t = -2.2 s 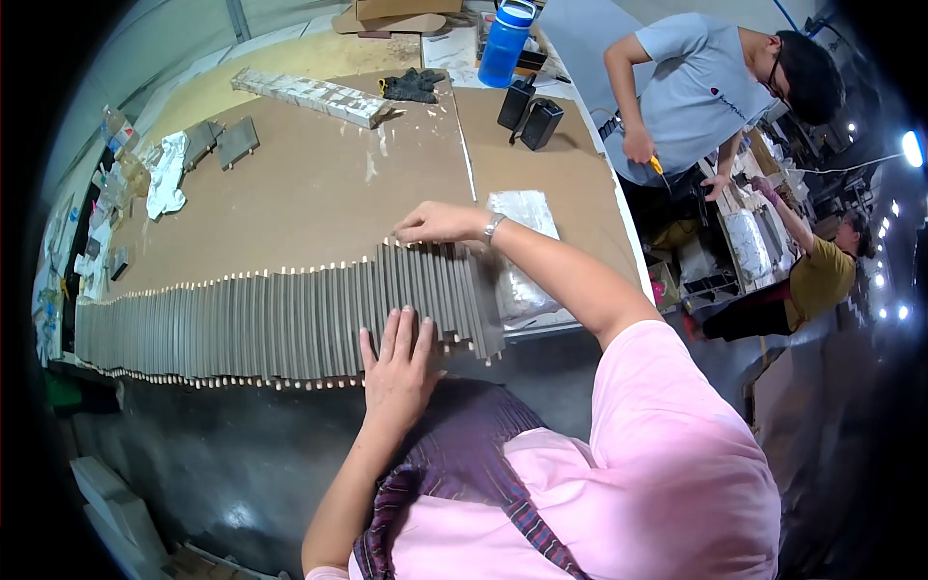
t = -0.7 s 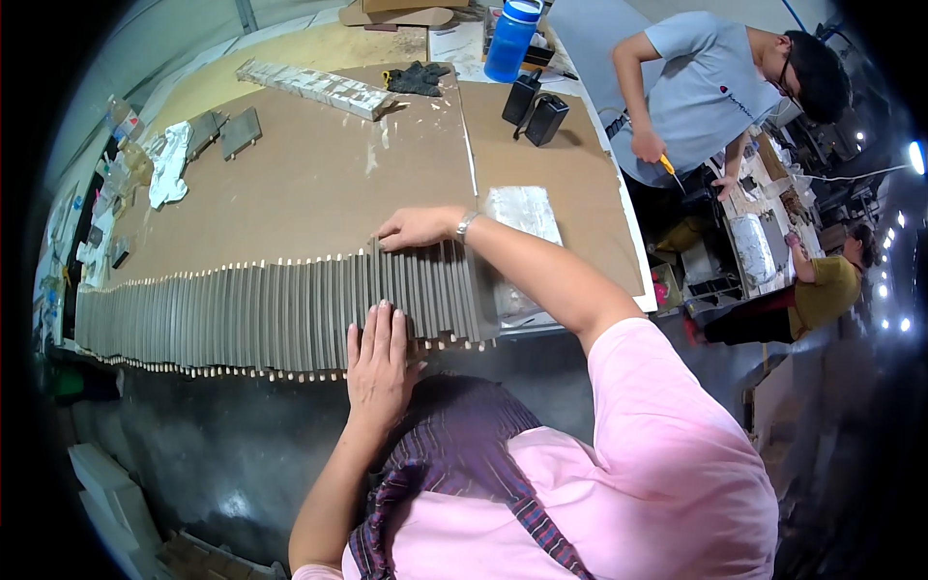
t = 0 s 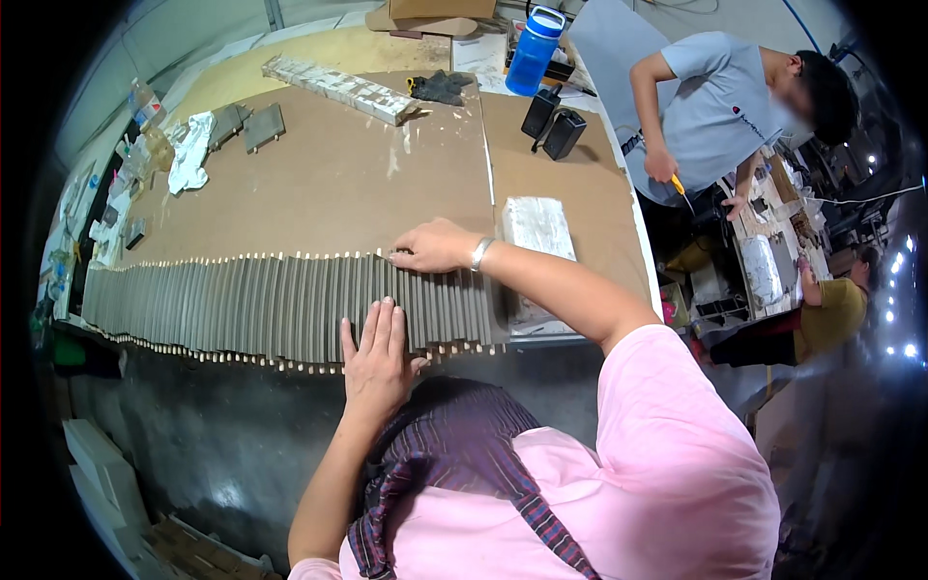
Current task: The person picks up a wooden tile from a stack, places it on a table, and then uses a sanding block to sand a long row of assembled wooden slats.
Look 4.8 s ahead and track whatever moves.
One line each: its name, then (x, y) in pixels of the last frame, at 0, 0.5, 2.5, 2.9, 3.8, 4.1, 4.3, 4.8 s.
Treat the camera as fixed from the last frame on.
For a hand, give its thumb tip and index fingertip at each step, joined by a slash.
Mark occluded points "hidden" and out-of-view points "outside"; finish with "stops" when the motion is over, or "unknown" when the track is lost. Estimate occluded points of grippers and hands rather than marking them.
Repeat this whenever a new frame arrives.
long row of gray wooden slats: (297, 310) (296, 307) (308, 308) (301, 313) (313, 303) (317, 290) (302, 292) (287, 295)
left hand: (418, 364)/(397, 309) (404, 381)/(395, 309) (470, 351)/(456, 296) (445, 353)/(426, 290) (362, 316)/(347, 267) (365, 314)/(352, 267) (360, 309)/(348, 264) (355, 309)/(338, 262)
right hand: (391, 263)/(396, 251) (374, 263)/(376, 247) (436, 234)/(438, 243) (417, 241)/(425, 247) (411, 249)/(422, 232) (392, 271)/(394, 233) (388, 270)/(392, 234) (350, 287)/(353, 248)

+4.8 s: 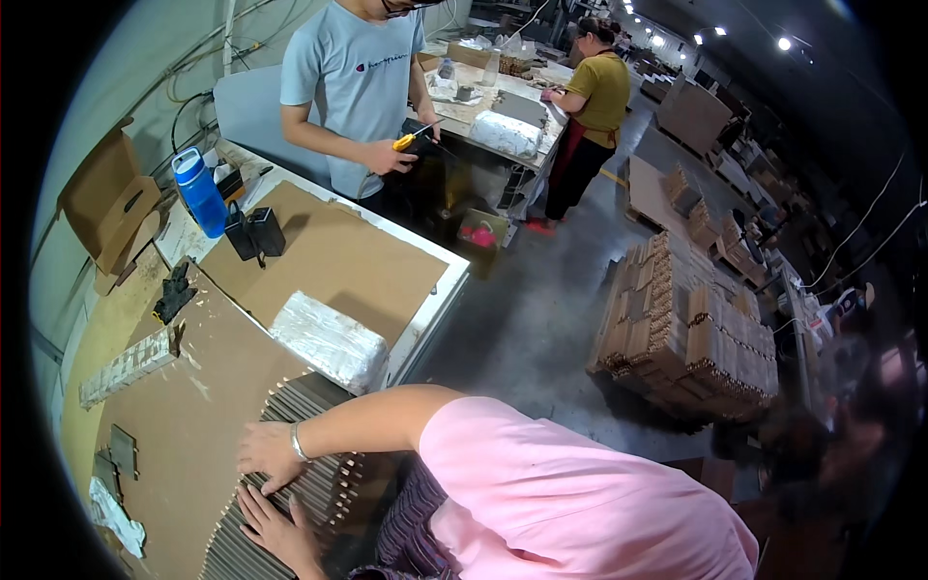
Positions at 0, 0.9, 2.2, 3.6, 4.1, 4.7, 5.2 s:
long row of gray wooden slats: (252, 542) (260, 554) (269, 534) stops
left hand: (289, 503)/(246, 489) (275, 505)/(239, 491) (351, 493)/(299, 474) (357, 449)/(315, 433) (358, 449)/(315, 434) (364, 438)/(314, 427) (361, 446)/(310, 432)
right hand: (270, 495)/(243, 470) (258, 465)/(229, 439) (284, 421)/(262, 426) (265, 409)/(269, 406) (261, 402)/(272, 401) (252, 396)/(271, 403) (256, 387)/(273, 392)

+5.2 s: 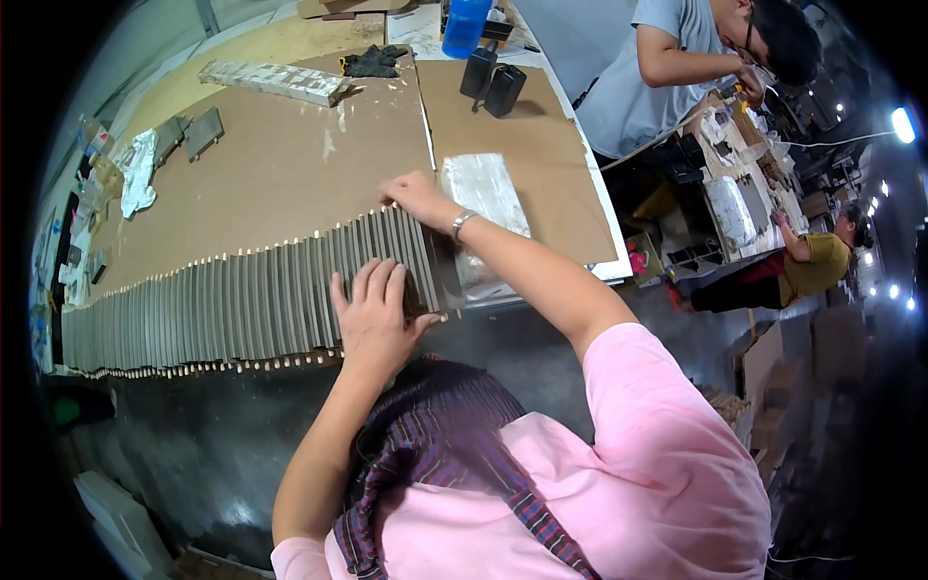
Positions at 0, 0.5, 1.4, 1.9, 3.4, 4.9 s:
long row of gray wooden slats: (264, 302) (261, 307) (253, 312) (250, 314) (227, 314) (252, 335)
left hand: (420, 320)/(394, 267) (389, 345)/(368, 291) (373, 345)/(384, 354) (372, 355)/(380, 356) (316, 411)/(335, 410) (127, 340)/(126, 331)
right hand: (378, 188)/(386, 206) (376, 194)/(372, 200) (353, 219)/(354, 236) (336, 198)/(343, 202) (285, 324)/(243, 278) (222, 286)/(219, 261)

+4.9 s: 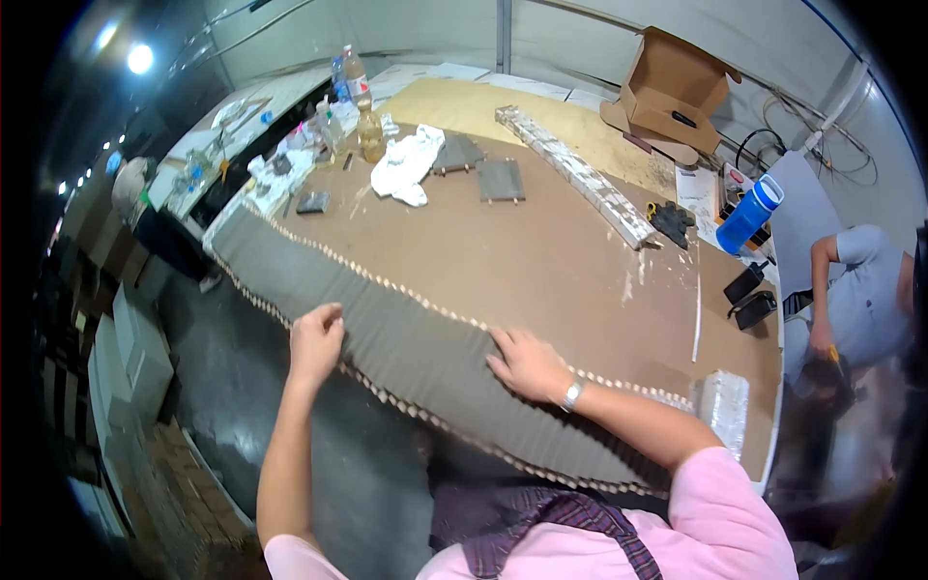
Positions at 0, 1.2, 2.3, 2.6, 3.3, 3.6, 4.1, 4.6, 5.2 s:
dark gray sanding block: (310, 203) (376, 188) (686, 469) (690, 474) (666, 401) (662, 395) (688, 478) (660, 436) (674, 465)
left hand: (337, 320)/(338, 309) (377, 194)/(375, 180) (648, 480)/(684, 457) (650, 474)/(683, 456) (633, 432)/(665, 409) (632, 418)/(662, 396) (650, 471)/(687, 456) (622, 457)/(656, 430) (631, 483)/(669, 460)
right hand: (492, 360)/(496, 332) (500, 381)/(503, 347) (678, 414)/(660, 386) (672, 425)/(659, 390) (660, 406)/(653, 391) (664, 404)/(654, 393) (662, 394)/(653, 390) (667, 413)/(659, 386) (689, 389)/(685, 384)

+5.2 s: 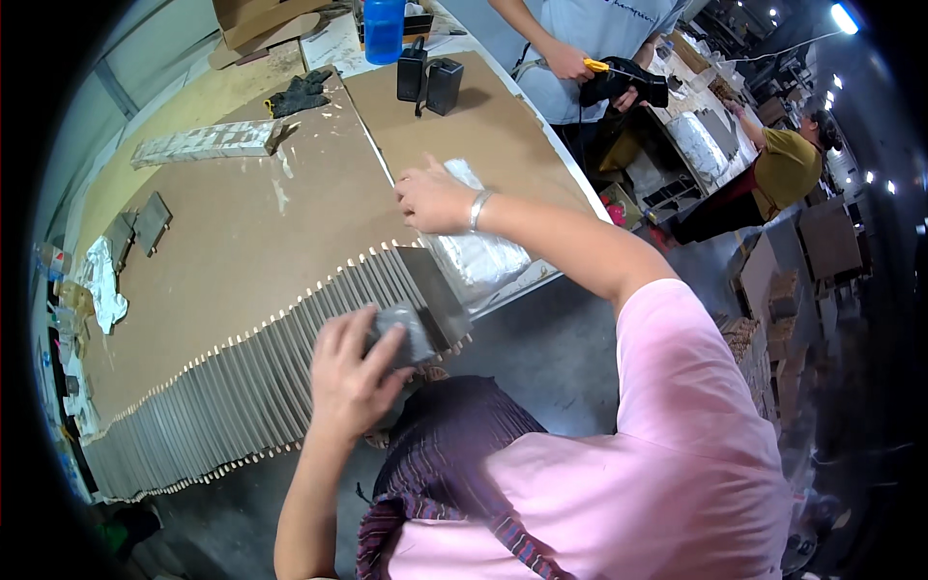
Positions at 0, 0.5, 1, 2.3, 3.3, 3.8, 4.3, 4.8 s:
dark gray sanding block: (402, 335) (453, 334) (453, 333) (301, 289) (278, 373) (187, 383) (194, 376) (184, 407)
left hand: (401, 374)/(404, 328) (450, 368)/(461, 315) (444, 367)/(455, 317) (320, 315)/(302, 277) (257, 395)/(231, 366) (216, 388)/(185, 368) (211, 384)/(184, 361) (206, 421)/(176, 403)
right hand: (410, 221)/(407, 218) (421, 213)/(419, 216) (439, 255)/(426, 221) (425, 274)/(405, 228) (286, 317)/(274, 292) (259, 334)/(280, 328) stops

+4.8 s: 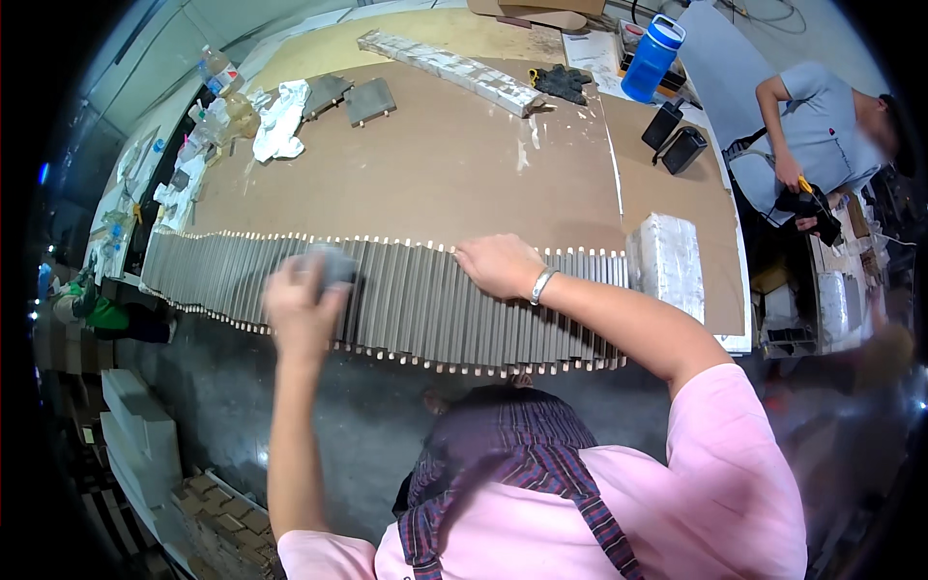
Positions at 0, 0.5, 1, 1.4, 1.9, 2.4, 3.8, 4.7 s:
dark gray sanding block: (331, 270) (333, 243) (382, 305) (390, 338) (368, 402) (399, 352) (297, 381) (302, 284)
left hand: (343, 295)/(328, 261) (340, 263)/(334, 228) (371, 337)/(377, 291) (384, 373)/(380, 332) (374, 430)/(362, 392) (407, 388)/(402, 347) (314, 394)/(288, 368) (297, 306)/(290, 275)
right hand: (457, 254)/(470, 262) (458, 255)/(470, 260) (459, 254)/(473, 263) (457, 255)/(468, 259) (402, 347)/(369, 306) (429, 248)/(429, 213) (426, 229)/(418, 210) (361, 272)/(349, 239)

